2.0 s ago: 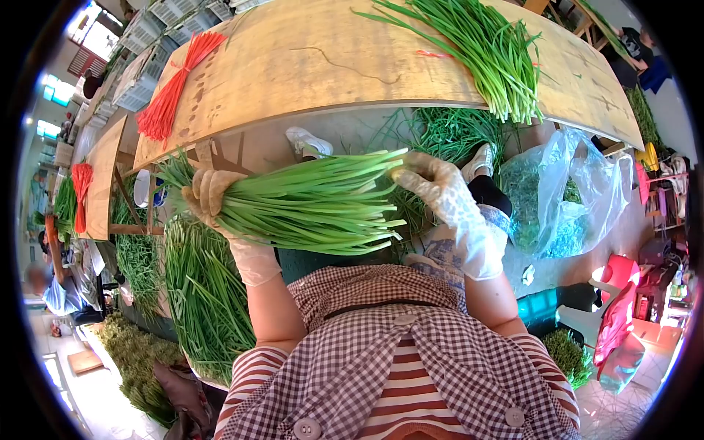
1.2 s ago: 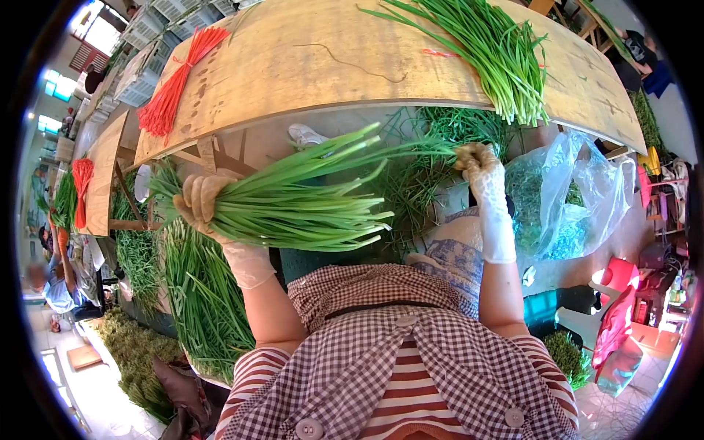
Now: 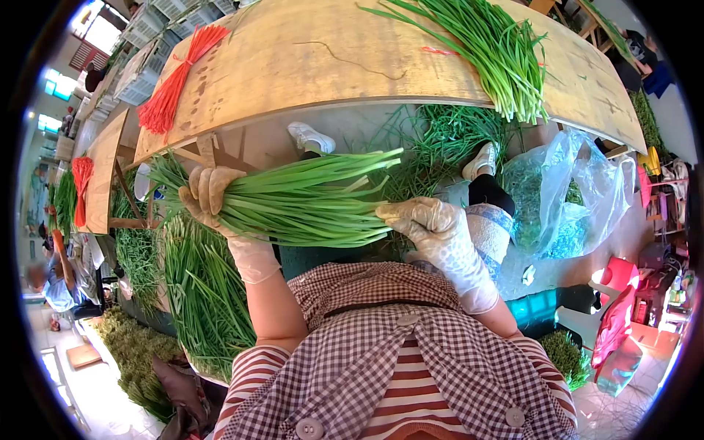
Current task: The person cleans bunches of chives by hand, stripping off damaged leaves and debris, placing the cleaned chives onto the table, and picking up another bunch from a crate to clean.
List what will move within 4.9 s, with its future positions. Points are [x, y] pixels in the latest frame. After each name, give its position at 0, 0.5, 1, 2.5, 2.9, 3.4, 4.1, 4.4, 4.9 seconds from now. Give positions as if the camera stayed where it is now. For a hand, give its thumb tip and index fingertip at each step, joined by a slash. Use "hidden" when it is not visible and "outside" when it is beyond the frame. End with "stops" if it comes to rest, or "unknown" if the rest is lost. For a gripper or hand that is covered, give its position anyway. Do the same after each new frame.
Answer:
bunch of green chives: [290, 202] [282, 210] [288, 210] [308, 200] [335, 212] [427, 251] [477, 219] [477, 231] [426, 283]
left hand: [182, 189]/[197, 200] [169, 199]/[185, 211] [177, 194]/[191, 205] [236, 144]/[248, 144] [265, 144]/[279, 140] [333, 73]/[314, 44] [398, 252]/[399, 220] [400, 256]/[398, 221] [373, 285]/[370, 250]
right hand: [392, 224]/[390, 209] [447, 181]/[445, 168] [422, 187]/[418, 168] [386, 275]/[379, 241] [418, 301]/[418, 273] [473, 309]/[484, 289] [463, 216]/[463, 184] [467, 225]/[464, 193] [383, 301]/[383, 264]

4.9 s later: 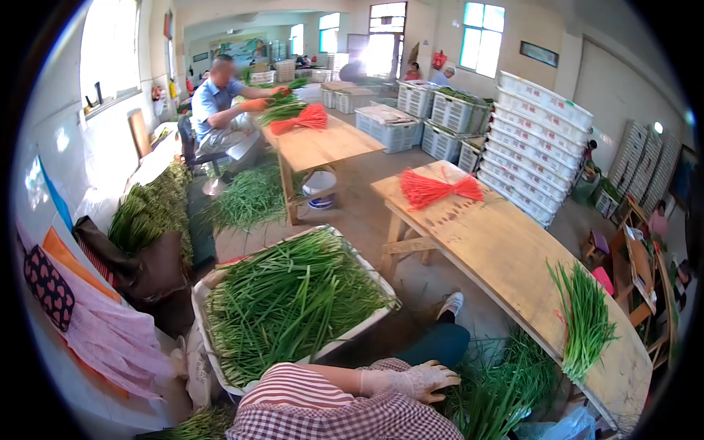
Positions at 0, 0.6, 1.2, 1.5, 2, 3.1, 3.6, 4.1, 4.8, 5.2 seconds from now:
bunch of green chives: [489, 405] [497, 348] [571, 214] [495, 259] [505, 264] [508, 270] [511, 268] [529, 270] [549, 291] [655, 302]
left hand: [440, 398]/[460, 380] [405, 370]/[415, 346] [439, 316]/[442, 306] [476, 283]/[482, 290] [498, 282]/[507, 290] [504, 294]/[509, 296] [502, 301]/[506, 305] [516, 312]/[519, 304] [545, 325]/[543, 335] [580, 334]/[584, 325]
right hand: [465, 398]/[473, 385] [392, 405]/[402, 392] [548, 248]/[547, 252] [483, 284]/[478, 287] [490, 309]/[520, 294] [505, 324]/[527, 304] [500, 323]/[507, 311] [512, 299]/[527, 286] [548, 319]/[559, 309] [638, 319]/[641, 318]

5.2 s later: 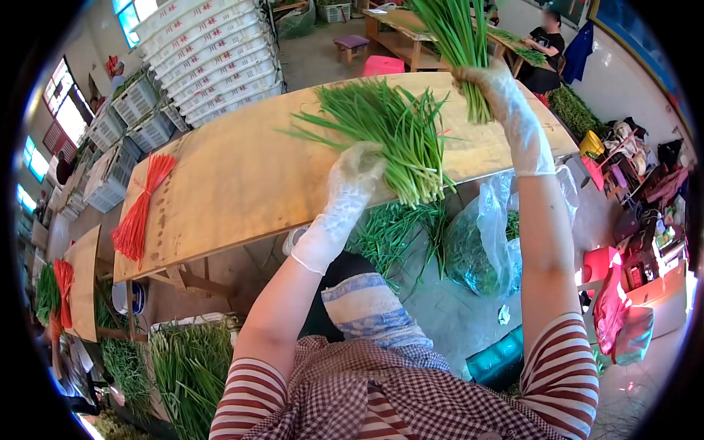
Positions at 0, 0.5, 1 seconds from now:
bunch of green chives: [460, 38] [390, 126] [398, 125]
left hand: [381, 165]/[377, 150] [453, 144]/[457, 136] [440, 154]/[433, 152]
right hand: [452, 74]/[456, 69] [419, 164]/[417, 145] [453, 139]/[452, 134]

